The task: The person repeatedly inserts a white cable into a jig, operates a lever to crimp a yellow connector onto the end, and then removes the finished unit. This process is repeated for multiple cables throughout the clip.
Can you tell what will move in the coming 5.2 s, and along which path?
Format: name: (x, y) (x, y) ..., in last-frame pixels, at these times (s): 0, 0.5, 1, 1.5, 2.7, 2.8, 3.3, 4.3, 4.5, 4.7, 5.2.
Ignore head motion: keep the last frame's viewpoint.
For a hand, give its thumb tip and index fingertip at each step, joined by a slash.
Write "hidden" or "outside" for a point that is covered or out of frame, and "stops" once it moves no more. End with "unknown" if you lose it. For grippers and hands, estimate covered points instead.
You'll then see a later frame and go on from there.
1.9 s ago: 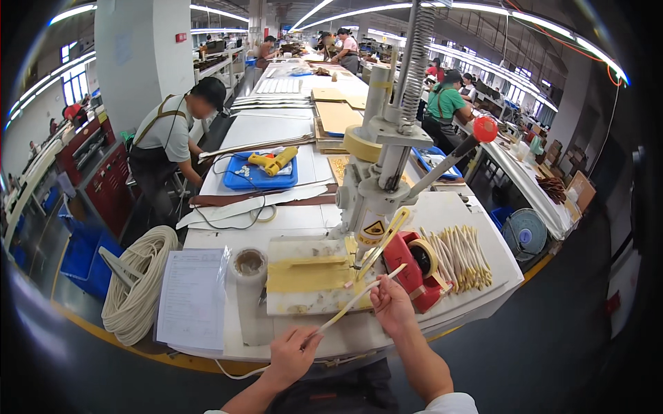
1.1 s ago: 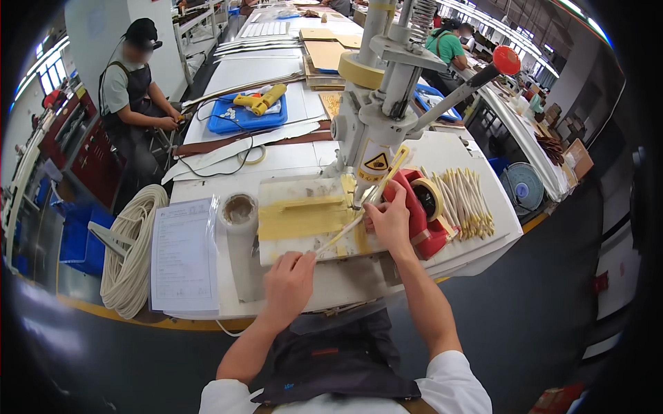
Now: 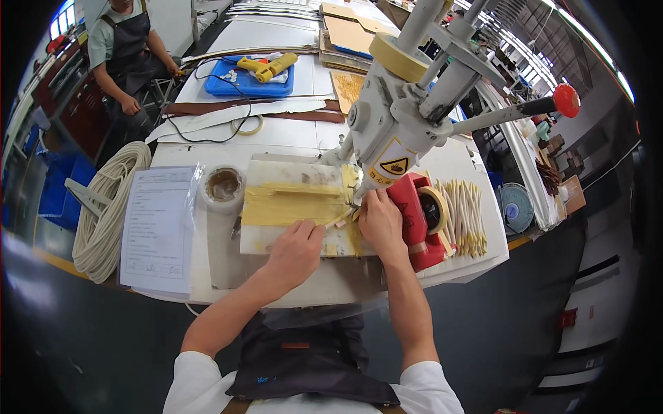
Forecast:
press lever with red knob: (508, 114) (508, 114) (508, 114) (508, 114) (508, 114) (508, 114) (508, 114) (503, 116) (509, 120) (505, 150) (507, 151)
left hand: (316, 242)/(322, 232) (325, 237)/(329, 228) (327, 235)/(330, 227) (328, 231)/(328, 227) (323, 233)/(325, 226) (318, 234)/(320, 228) (326, 233)/(329, 228) (325, 230)/(328, 227) (324, 231)/(328, 226) (323, 233)/(323, 232) (318, 229)/(317, 220)
right hand: (365, 204)/(366, 199) (368, 201)/(370, 199) (371, 197)/(369, 199) (369, 197)/(368, 197) (359, 209)/(363, 191) (357, 207)/(361, 190) (362, 210)/(367, 204) (577, 105)/(540, 69) (579, 96)/(552, 76) (587, 167)/(574, 173) (584, 157)/(559, 145)

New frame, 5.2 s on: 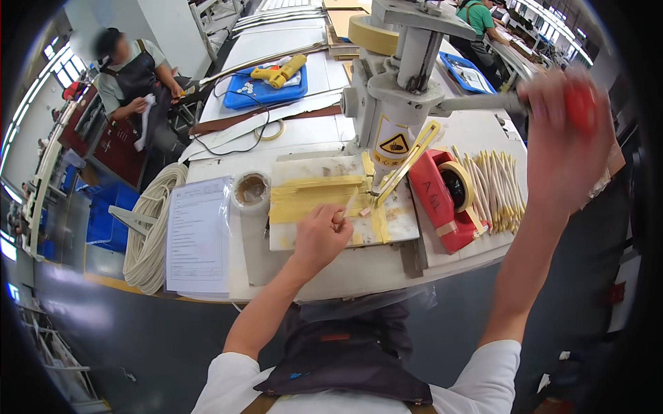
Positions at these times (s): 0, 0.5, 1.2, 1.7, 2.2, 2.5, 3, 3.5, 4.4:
long white cord: (345, 212) (353, 203) (353, 205) (341, 206) (342, 205) (338, 206) (327, 298) (283, 231) (291, 262)
press lever with red knob: (497, 102) (492, 69) stops
short white cord piece with yellow tips: (402, 169) (402, 169) (390, 191) (467, 204) (490, 194) (497, 200) hidden hidden hidden
left hand: (345, 222)/(343, 212) (353, 216)/(349, 205) (351, 215)/(346, 204) (336, 220)/(334, 208) (336, 218)/(333, 205) (336, 217)/(334, 208) (318, 306)/(316, 298) (262, 239)/(260, 233) (273, 273)/(275, 271)
right hand: (600, 94)/(567, 85) (427, 197)/(423, 180) (394, 201)/(392, 190) (489, 230)/(497, 232) (494, 206)/(494, 205) (494, 227)/(498, 217) (372, 287)/(374, 280) (365, 229)/(367, 224) (491, 207)/(493, 198)

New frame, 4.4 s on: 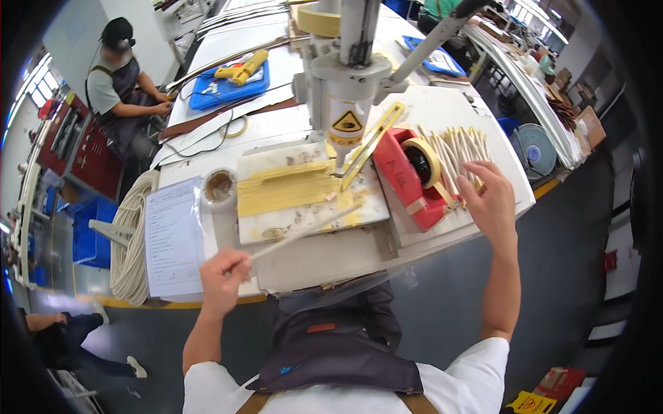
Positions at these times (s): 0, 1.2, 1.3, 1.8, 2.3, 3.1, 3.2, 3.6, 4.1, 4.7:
long white cord: (264, 252) (336, 287) (337, 286) (333, 287) (319, 286) (322, 280) (327, 278) (339, 280) (339, 289) (349, 295)
small piece of yellow tape: hidden hidden hidden hidden (457, 183) (474, 196) (484, 214) (350, 285) (344, 288) (357, 292)
left hand: (248, 264)/(250, 262) (317, 294)/(321, 293) (318, 295)/(321, 293) (316, 295)/(320, 292) (305, 294)/(308, 293) (311, 286)/(314, 283) (317, 285)/(320, 283) (335, 288)/(337, 278) (340, 293)/(340, 283) (356, 301)/(349, 292)
right hand: (461, 180)/(463, 171) (438, 205)/(455, 178) (440, 201)/(457, 173) (442, 193)/(458, 164) (465, 170)/(460, 173) (477, 198)/(475, 201) (482, 220)/(480, 221) (352, 288)/(358, 290) (350, 288)/(357, 286) (368, 284)/(362, 277)

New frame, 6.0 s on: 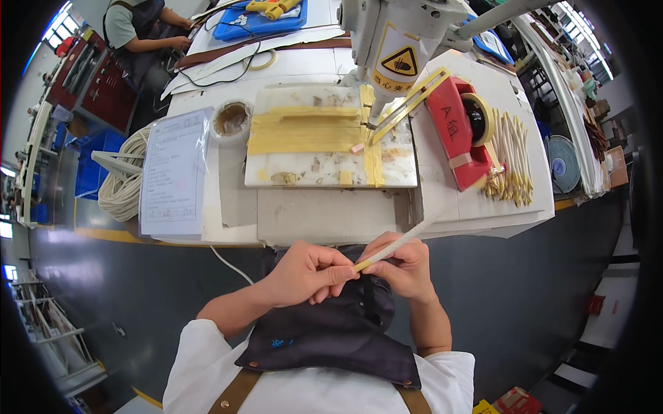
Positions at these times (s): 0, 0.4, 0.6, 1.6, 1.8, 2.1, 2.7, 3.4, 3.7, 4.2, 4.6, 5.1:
long white cord: (354, 269) (353, 261) (345, 255) (333, 154) (331, 158) (338, 156) (343, 155) (344, 153) (344, 151) (347, 151) (348, 151) (322, 138)
press lever with red knob: (502, 12) (502, 12) (502, 12) (502, 12) (502, 12) (502, 12) (502, 12) (502, 12) (502, 12) outside (500, 117) (504, 11)
small piece of yellow tape: (362, 266) (360, 258) (353, 248) (362, 140) (362, 140) (362, 142) (362, 142) (366, 139) (364, 137) (365, 137) (362, 141) hidden
left hand: (352, 270)/(353, 278) (354, 264)/(352, 251) (341, 261)/(344, 255) (322, 167)/(323, 161) (320, 172)/(323, 161) (329, 169)/(330, 161) (334, 168)/(336, 158) (335, 161)/(339, 157) (334, 163)/(328, 169) (336, 162)/(332, 165) (337, 164)/(337, 163) (316, 152)/(312, 148)
right hand: (363, 268)/(363, 259) (365, 259)/(359, 251) (373, 230)/(358, 232) (389, 113)/(401, 104) (392, 113)/(398, 111) (398, 111)/(406, 106) stops

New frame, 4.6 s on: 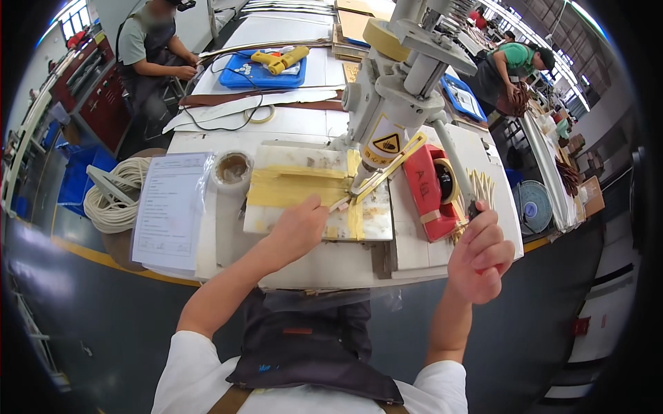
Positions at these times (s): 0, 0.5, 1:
long white cord: (334, 207) (312, 194) (312, 194)
press lever with red knob: (461, 181) (475, 84) (471, 83)
left hand: (324, 218)/(323, 217) (306, 206)/(302, 202) (305, 208)/(301, 207)
right hand: (497, 268)/(474, 260) (545, 57)/(509, 37) (367, 198)/(360, 190)

